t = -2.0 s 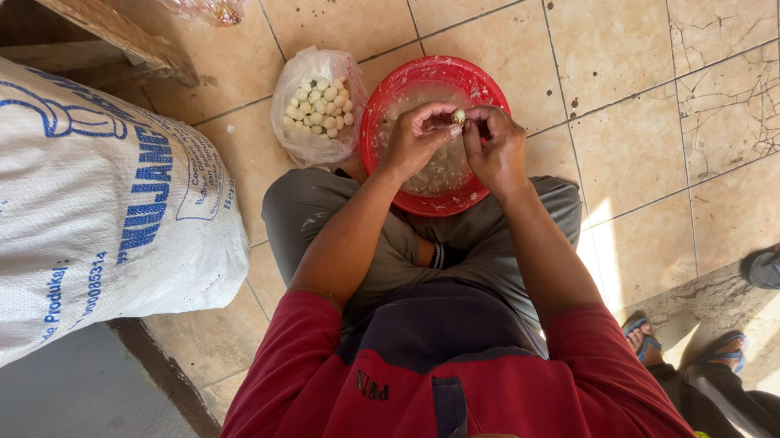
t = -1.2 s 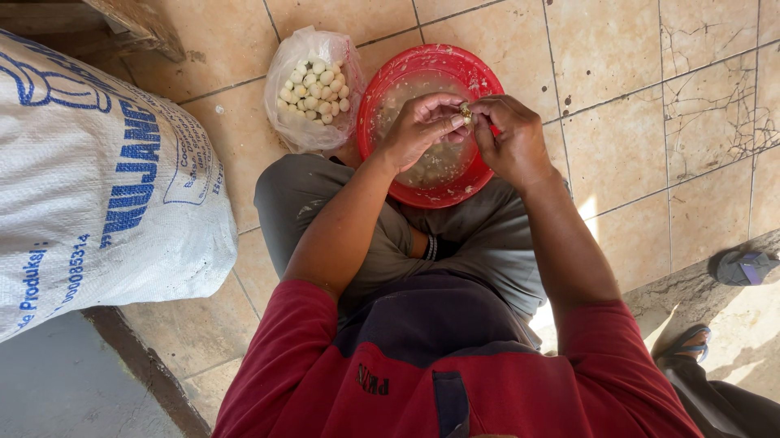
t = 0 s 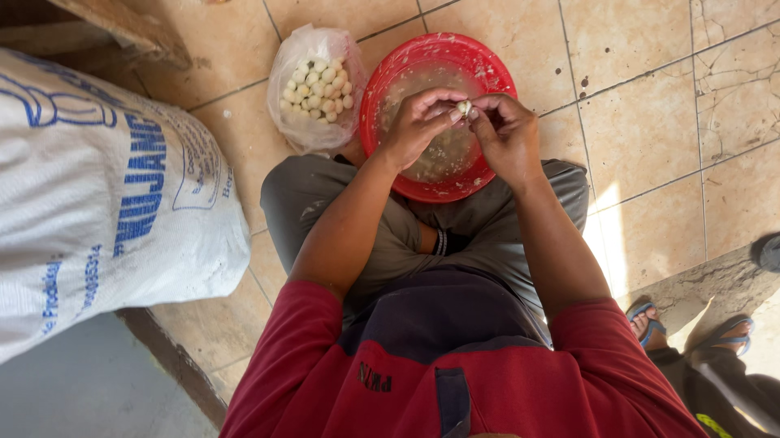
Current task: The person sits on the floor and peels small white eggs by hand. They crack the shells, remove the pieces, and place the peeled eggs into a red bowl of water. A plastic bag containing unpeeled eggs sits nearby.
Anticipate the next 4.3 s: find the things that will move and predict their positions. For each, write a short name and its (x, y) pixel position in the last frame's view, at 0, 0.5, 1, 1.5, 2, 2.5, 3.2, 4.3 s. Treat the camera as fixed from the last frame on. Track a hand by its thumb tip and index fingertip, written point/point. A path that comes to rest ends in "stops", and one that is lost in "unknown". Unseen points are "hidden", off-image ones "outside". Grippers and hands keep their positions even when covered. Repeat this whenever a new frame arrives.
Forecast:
left hand: (456, 114)/(464, 98) (451, 122)/(450, 106) (449, 103)/(454, 82) (460, 120)/(466, 94) (463, 125)/(469, 101) (458, 116)/(472, 101) (452, 111)/(468, 94) (462, 118)/(461, 106)
right hand: (473, 111)/(470, 108) (468, 111)/(473, 102) (485, 108)/(488, 103) (480, 110)/(482, 105) (481, 113)/(483, 111) (506, 104)/(501, 97) (486, 108)/(487, 98) (478, 107)/(483, 103)

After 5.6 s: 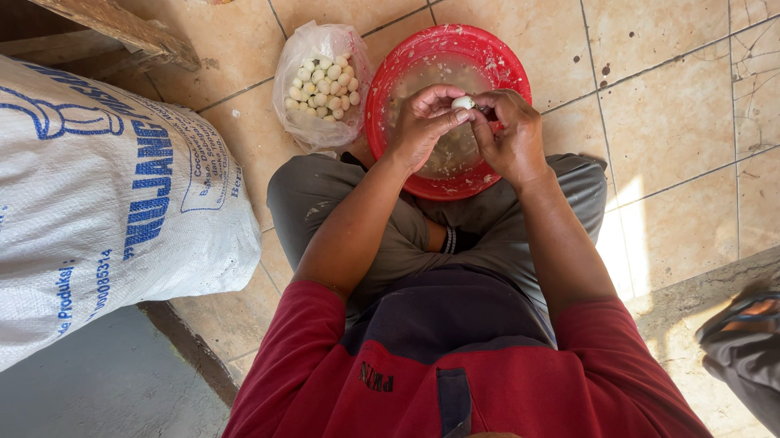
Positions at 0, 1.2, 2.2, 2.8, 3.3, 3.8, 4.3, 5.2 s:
small quail egg: (463, 105) (351, 88) hidden hidden hidden hidden hidden hidden
small quail egg: hidden hidden (419, 189) (410, 185) (403, 182) (402, 178) (401, 174) (461, 121)
left hand: (461, 114)/(461, 95) (357, 85)/(348, 65) (424, 105)/(421, 94) (417, 107)/(416, 99) (424, 103)/(426, 97) (424, 113)/(425, 105) (423, 103)/(423, 93) (461, 128)/(460, 112)
right hand: (470, 112)/(477, 100) (463, 90)/(457, 72) (421, 193)/(418, 178) (411, 191)/(405, 178) (401, 185)/(399, 174) (403, 194)/(395, 184) (405, 170)/(401, 162) (472, 117)/(476, 110)

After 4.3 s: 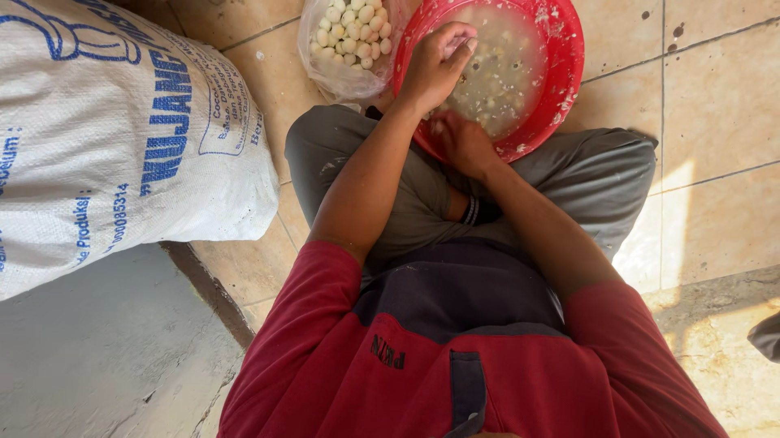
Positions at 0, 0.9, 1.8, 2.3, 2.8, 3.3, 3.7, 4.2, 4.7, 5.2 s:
small quail egg: (435, 127) (516, 68) (519, 66) (518, 73) (522, 75) (523, 80) (524, 81) (522, 71) (521, 72) (521, 65)
left hand: (473, 44)/(474, 32) (514, 76)/(516, 56) (506, 70)/(526, 50) (513, 80)/(519, 65) (513, 83)/(523, 66) (515, 88)/(523, 75) (516, 87)/(525, 75) (513, 78)/(532, 48) (515, 86)/(525, 62) (512, 72)/(530, 48)
right hand: (440, 122)/(438, 113) (531, 63)/(539, 55) (550, 67)/(547, 57) (535, 78)/(536, 70) (543, 67)/(543, 62) (535, 78)/(542, 72) (535, 78)/(544, 70) (568, 66)/(554, 60) (537, 72)/(539, 60) (543, 69)/(548, 65)

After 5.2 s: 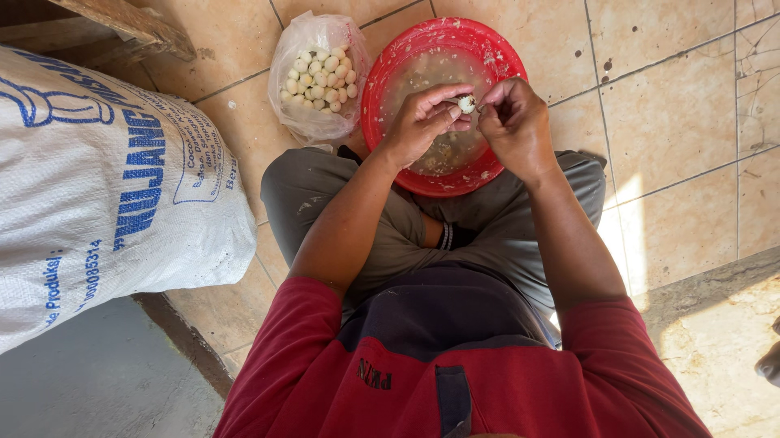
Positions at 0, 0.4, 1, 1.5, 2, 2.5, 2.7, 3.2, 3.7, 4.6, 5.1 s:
left hand: (460, 111)/(473, 90) (464, 117)/(474, 95) (463, 116)/(475, 92) (465, 119)/(471, 106) (466, 118)/(474, 102) (466, 123)/(475, 104) (466, 124)/(476, 102) (463, 116)/(466, 96) (467, 118)/(466, 105) (466, 122)/(467, 106) (461, 111)/(474, 102)

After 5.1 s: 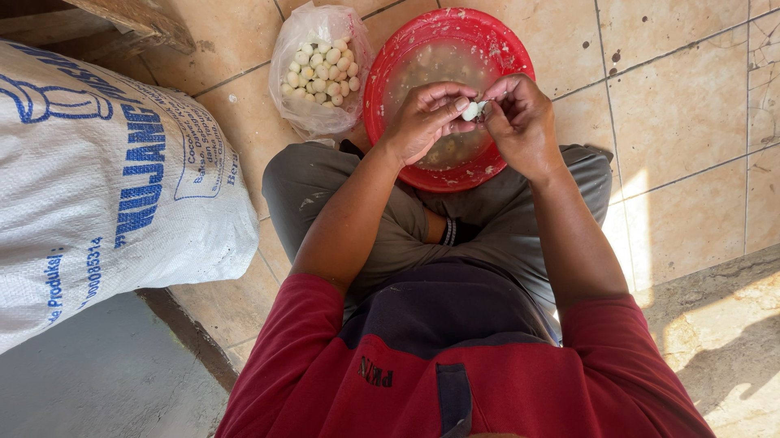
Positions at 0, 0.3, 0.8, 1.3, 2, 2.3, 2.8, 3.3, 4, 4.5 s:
small quail egg: (470, 111) (465, 104) (468, 113) (468, 107) (469, 101) (470, 101) (468, 100) (472, 107) (473, 110) (456, 92)
left hand: (463, 103)/(475, 94) (452, 93)/(467, 86) (460, 104)/(468, 100) (459, 99)/(471, 92) (459, 103)/(465, 89) (459, 99)/(471, 84) (468, 110)/(478, 87) (471, 118)/(480, 96) (469, 115)/(479, 96) (450, 89)/(458, 73)
right hand: (492, 104)/(492, 96) (511, 93)/(501, 86) (483, 103)/(479, 96) (488, 95)/(491, 88) (479, 101)/(479, 97) (483, 97)/(487, 92) (516, 86)/(509, 82) (484, 105)/(485, 98) stops

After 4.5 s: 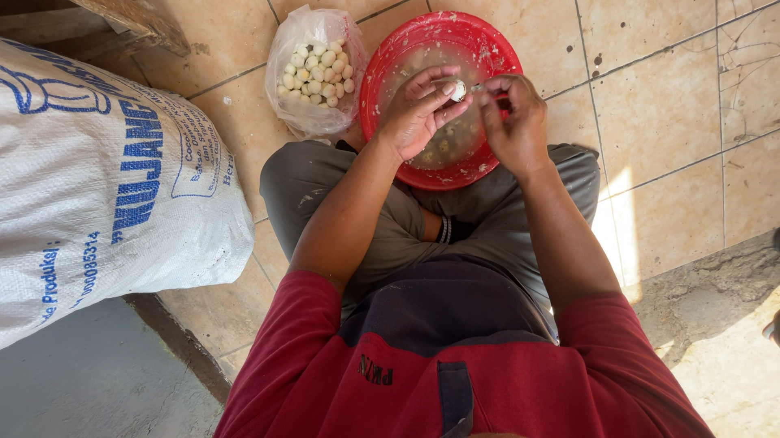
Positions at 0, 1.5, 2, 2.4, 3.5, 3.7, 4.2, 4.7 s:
small speckled quail egg: hidden hidden hidden hidden (453, 133) (493, 117) (513, 71) (442, 127)
red plastic bowl: (440, 100) (440, 100) (440, 100) (440, 100) (440, 100) (437, 103) (444, 88) (446, 81)
left hand: (450, 87)/(457, 72) (455, 90)/(474, 72) (297, 49)/(303, 54) (360, 37)/(345, 24) (360, 81)/(350, 65) (356, 89)/(352, 81) (360, 69)/(359, 63) (399, 58)/(389, 46)
right hand: (486, 98)/(489, 94) (514, 70)/(509, 71) (464, 76)/(459, 62) (450, 112)/(451, 90) (450, 133)/(453, 121) (484, 119)/(489, 110) (507, 73)/(512, 65) (432, 130)/(433, 120)

